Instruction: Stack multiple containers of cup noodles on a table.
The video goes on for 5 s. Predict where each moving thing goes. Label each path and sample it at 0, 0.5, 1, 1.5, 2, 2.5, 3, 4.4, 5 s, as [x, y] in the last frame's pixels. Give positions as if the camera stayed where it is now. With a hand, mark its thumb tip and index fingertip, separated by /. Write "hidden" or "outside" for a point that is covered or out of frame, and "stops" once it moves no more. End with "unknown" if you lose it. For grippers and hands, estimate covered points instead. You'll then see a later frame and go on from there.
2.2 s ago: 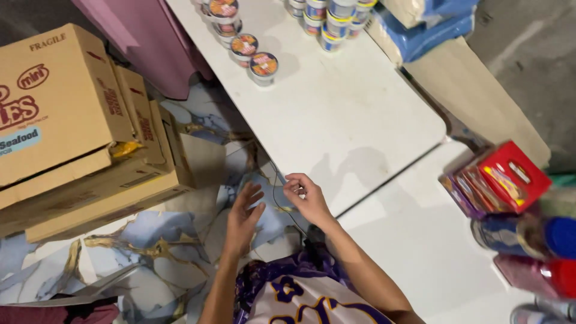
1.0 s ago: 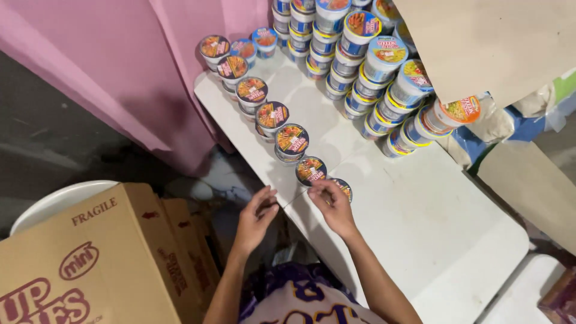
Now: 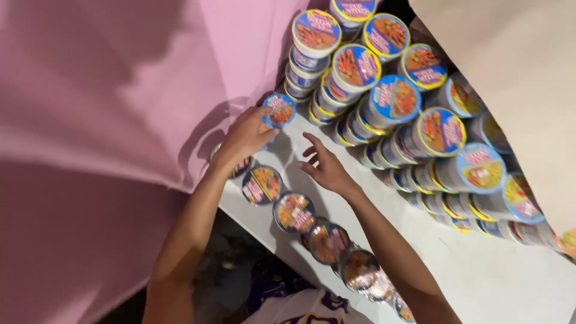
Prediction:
blue-lidded noodle cup: [283, 145] [263, 148] [262, 138] [334, 177] [393, 252] outside outside outside outside
blue-lidded noodle cup: [278, 110] [281, 116] [304, 141] [396, 225] outside outside outside outside outside
left hand: [276, 131]/[269, 108] [263, 151]/[261, 127] [260, 138]/[262, 120] [330, 175]/[332, 154] [393, 248]/[396, 228] outside outside outside outside
right hand: [299, 165]/[305, 135] [282, 140]/[287, 110] [307, 161]/[311, 140] [384, 244]/[400, 226] outside outside outside outside outside

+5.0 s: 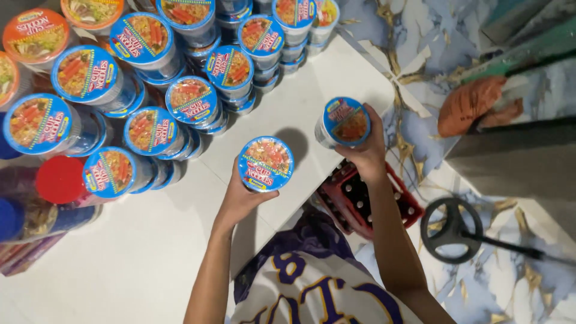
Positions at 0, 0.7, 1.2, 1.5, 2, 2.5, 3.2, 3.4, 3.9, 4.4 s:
blue-lidded noodle cup: [265, 164] [271, 107] [303, 49] outside outside outside hidden hidden hidden hidden
blue-lidded noodle cup: [345, 122] [322, 1] outside outside outside outside hidden hidden hidden hidden
left hand: [278, 194]/[255, 152] [288, 136]/[258, 105] [311, 84]/[274, 56] [322, 26]/outside [314, 18]/outside [285, 43]/[261, 9] [162, 316]/[134, 314] outside outside outside
right hand: [337, 148]/[363, 105] [313, 31]/outside [327, 63]/[333, 35] [325, 26]/outside [318, 16]/outside [325, 17]/outside [160, 280]/[146, 273] outside outside outside

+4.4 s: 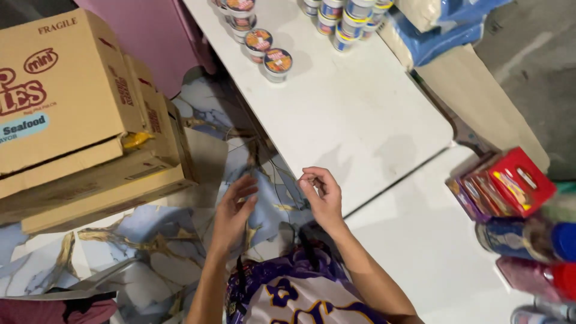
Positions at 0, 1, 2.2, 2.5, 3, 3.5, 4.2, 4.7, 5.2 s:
black-lidded noodle cup: [277, 64] [277, 64] [274, 48] [275, 56] [290, 73] [309, 134] [323, 292] outside outside
black-lidded noodle cup: [258, 43] [258, 43] [251, 38] [257, 45] [268, 55] [304, 92] [348, 223] [398, 284] outside
left hand: [255, 198]/[249, 177] [219, 45]/[214, 24] [250, 45]/[239, 29] [254, 59]/[245, 36] [260, 60]/[256, 42] [287, 93]/[299, 71] [327, 225]/[352, 206] [379, 294]/[403, 273] outside
right hand: [303, 182]/[303, 170] [253, 46]/[257, 37] [258, 47]/[269, 32] [257, 56]/[271, 41] [271, 69]/[290, 60] [288, 123]/[312, 126] [305, 269]/[333, 310] outside outside

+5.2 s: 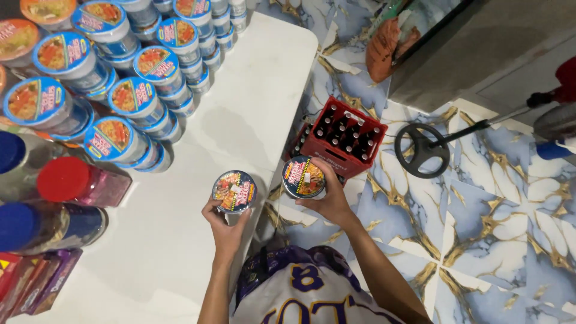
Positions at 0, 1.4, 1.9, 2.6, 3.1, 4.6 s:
black-lidded noodle cup: [304, 177] outside outside outside outside hidden
black-lidded noodle cup: [234, 193] [214, 48] [206, 45] [207, 8] outside hidden
left hand: [248, 211]/[218, 200] [235, 61]/[201, 59] [228, 55]/[195, 56] [230, 23]/[183, 19] outside [222, 281]/[202, 295]
right hand: [297, 202]/[313, 160] outside outside outside outside [199, 240]/[193, 242]

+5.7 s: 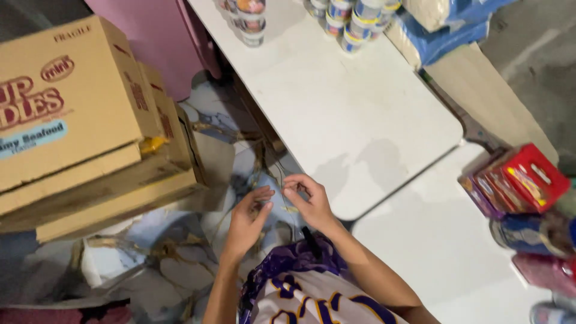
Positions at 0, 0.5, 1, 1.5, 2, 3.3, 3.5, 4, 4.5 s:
black-lidded noodle cup: [251, 5] [251, 5] [251, 5] [226, 38] [239, 41] [350, 262] [370, 321] outside outside
black-lidded noodle cup: [253, 35] [253, 35] [253, 35] [227, 74] [235, 72] [339, 190] [362, 236] outside outside
left hand: [270, 204]/[268, 188] [228, 122]/[225, 108] [231, 84]/[216, 66] [243, 85]/[218, 63] [244, 91]/[227, 68] [319, 207]/[351, 177] [336, 248]/[375, 222] outside outside
right hand: [287, 190]/[285, 180] [245, 117]/[244, 111] [232, 61]/[242, 44] [222, 68]/[252, 40] [233, 72]/[262, 49] [317, 258]/[363, 282] [333, 302]/outside outside outside

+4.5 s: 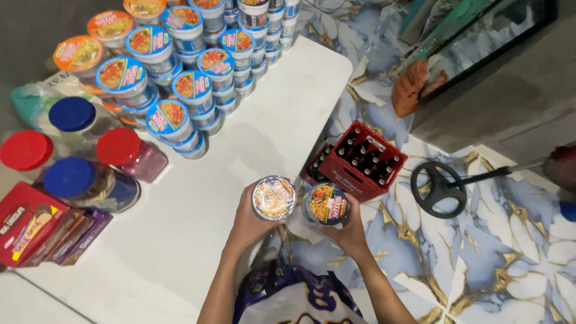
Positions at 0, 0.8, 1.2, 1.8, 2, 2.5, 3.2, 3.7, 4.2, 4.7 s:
black-lidded noodle cup: [326, 204] [309, 75] [282, 10] [266, 3] [267, 2] [270, 6] [270, 6] [270, 6] [270, 6] hidden
black-lidded noodle cup: [274, 198] [277, 96] [274, 95] [264, 91] [262, 83] [248, 32] [241, 25] [244, 25] [244, 25] hidden
left hand: [286, 221]/[262, 181] [291, 125]/[256, 101] [289, 120]/[254, 105] [280, 114]/[245, 103] [280, 105]/[244, 95] [265, 60]/[224, 49] [260, 52]/[214, 39] [260, 129]/[240, 120] [259, 223]/[236, 226] outside
right hand: [318, 228]/[340, 195] [311, 108]/[316, 76] [278, 42]/[289, 12] [265, 33]/[279, 10] [272, 36]/[283, 13] [274, 71]/[267, 43] [267, 64]/[260, 36] [272, 91]/[268, 88] [260, 179]/[257, 185] [254, 315]/outside

